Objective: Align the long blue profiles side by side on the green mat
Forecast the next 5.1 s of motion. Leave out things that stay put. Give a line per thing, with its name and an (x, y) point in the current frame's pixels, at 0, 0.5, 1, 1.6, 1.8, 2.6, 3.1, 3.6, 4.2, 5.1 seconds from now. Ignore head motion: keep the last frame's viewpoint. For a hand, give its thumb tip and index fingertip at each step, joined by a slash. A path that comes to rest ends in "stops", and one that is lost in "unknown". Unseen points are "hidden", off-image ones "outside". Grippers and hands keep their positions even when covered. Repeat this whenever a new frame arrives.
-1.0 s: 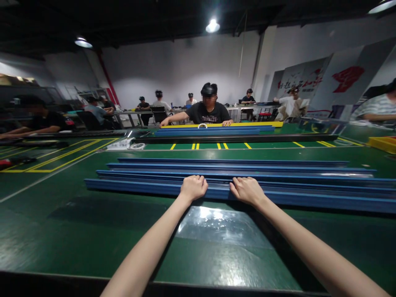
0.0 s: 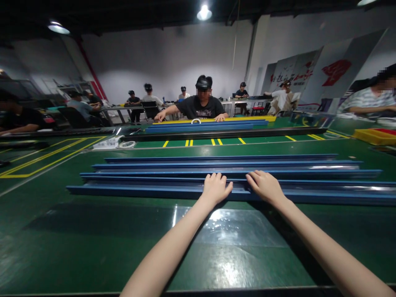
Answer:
long blue channel profile: (234, 191) (233, 191) (221, 191) (190, 190) (186, 190) (164, 188) (159, 187) (143, 188) (136, 189) (148, 191)
left hand: (230, 183)/(224, 182) (226, 182)/(221, 182) (216, 181)/(212, 182) (198, 181)/(199, 179) (200, 182)/(201, 181) (175, 179)/(177, 178) (208, 182)/(207, 179) (216, 183)/(213, 183) (214, 181)/(212, 185) (220, 181)/(218, 185)
right hand: (247, 176)/(250, 180) (270, 182)/(268, 183) (260, 180)/(261, 185) (212, 180)/(214, 184) (209, 181)/(210, 184) (259, 180)/(260, 183) (253, 179)/(255, 185) (232, 180)/(234, 185) (245, 184)/(248, 186) (252, 189)/(255, 188)

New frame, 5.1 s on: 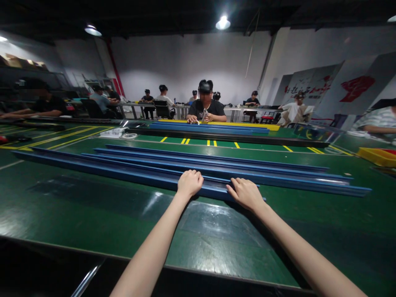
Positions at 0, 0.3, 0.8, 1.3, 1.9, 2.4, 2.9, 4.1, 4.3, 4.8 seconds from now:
long blue channel profile: (130, 172) (130, 172) (133, 174) (135, 175) (137, 176) stops
clear plastic film strip: (215, 221) (215, 221) (215, 221) (215, 221) (208, 215) (213, 196) (211, 185) (206, 184) stops
left hand: (200, 175)/(199, 180) (200, 176)/(199, 179) (201, 175)/(199, 180) (201, 176)/(199, 180) (201, 176)/(199, 179) (216, 184)/(218, 175) (225, 205)/(226, 187) (216, 187)/(216, 178) (211, 181)/(210, 176) (210, 180)/(207, 175)
right hand: (227, 186)/(233, 187) (228, 186)/(231, 184) (224, 219)/(228, 208) (222, 217)/(229, 209) (227, 199)/(226, 199) (243, 183)/(245, 187) (252, 179)/(252, 184) (238, 185)/(239, 185) (247, 182)/(251, 189) (243, 184)/(247, 187)

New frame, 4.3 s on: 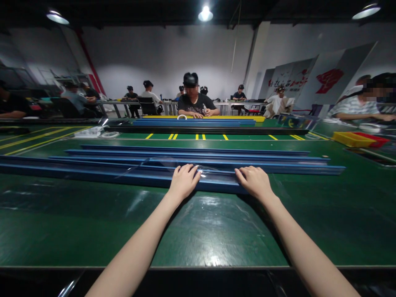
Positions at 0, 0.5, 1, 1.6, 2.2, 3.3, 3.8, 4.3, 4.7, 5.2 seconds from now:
left hand: (200, 173)/(199, 169) (199, 172)/(196, 168) (206, 177)/(206, 174) (208, 179)/(208, 174) (209, 178)/(204, 180) (203, 172)/(196, 178) (208, 177)/(204, 176) (216, 187)/(214, 181) (206, 174)/(199, 181) (216, 188)/(216, 180)
right hand: (236, 171)/(240, 177) (232, 172)/(236, 176) (226, 178)/(225, 175) (235, 175)/(238, 180) (233, 178)/(231, 176) (240, 172)/(238, 174) (229, 179)/(229, 179) (232, 177)/(229, 178) (238, 172)/(241, 180) (232, 179)/(227, 179)

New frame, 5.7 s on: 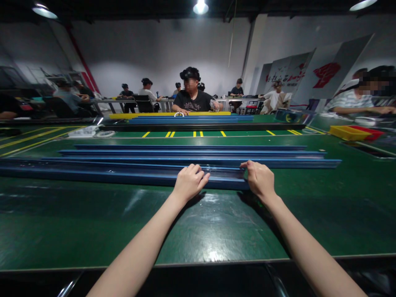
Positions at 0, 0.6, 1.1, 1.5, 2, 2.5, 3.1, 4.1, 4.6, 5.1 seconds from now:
long blue channel profile: (116, 174) (121, 173) (126, 173) (130, 173) (132, 173) (133, 173) (127, 173) stops
clear plastic film strip: (192, 173) (187, 173) (183, 172) (178, 171) (172, 171) (167, 171) (156, 171) (147, 171) stops
left hand: (209, 175)/(202, 179) (213, 183)/(213, 177) (210, 179)/(205, 178) (216, 186)/(216, 175) (217, 184)/(218, 175) (221, 183)/(217, 179) (219, 183)/(216, 178) (219, 183)/(216, 179) stops
right hand: (249, 163)/(241, 168) (258, 157)/(245, 167) (255, 161)/(247, 166) (251, 167)/(248, 172) (247, 164)/(246, 175) (248, 163)/(248, 175) (243, 167)/(248, 175) (242, 170)/(247, 175) (242, 174)/(246, 178) (241, 176)/(246, 180)

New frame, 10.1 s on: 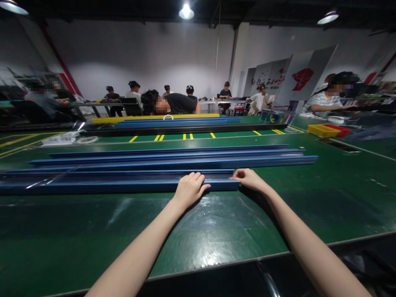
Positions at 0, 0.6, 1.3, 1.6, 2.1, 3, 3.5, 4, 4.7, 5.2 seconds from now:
long blue channel profile: (111, 183) (110, 182) (101, 182) (103, 183) (101, 183) (94, 183) stops
clear plastic film strip: (134, 179) (133, 179) (123, 178) (124, 179) (123, 179) (118, 179) stops
left hand: (209, 185)/(202, 184) (209, 185)/(203, 184) (210, 186)/(203, 183) (205, 188)/(200, 183) (191, 191)/(184, 182) (180, 190)/(178, 184) (181, 189)/(177, 184) (181, 189)/(175, 186) stops
right hand: (230, 179)/(234, 182) (234, 174)/(236, 181) (222, 164)/(223, 169) (211, 167)/(213, 173) (208, 166)/(213, 172) (204, 167)/(208, 174) (205, 168)/(208, 175) (205, 168)/(209, 174) (209, 175)/(206, 171) (208, 175)/(206, 172)

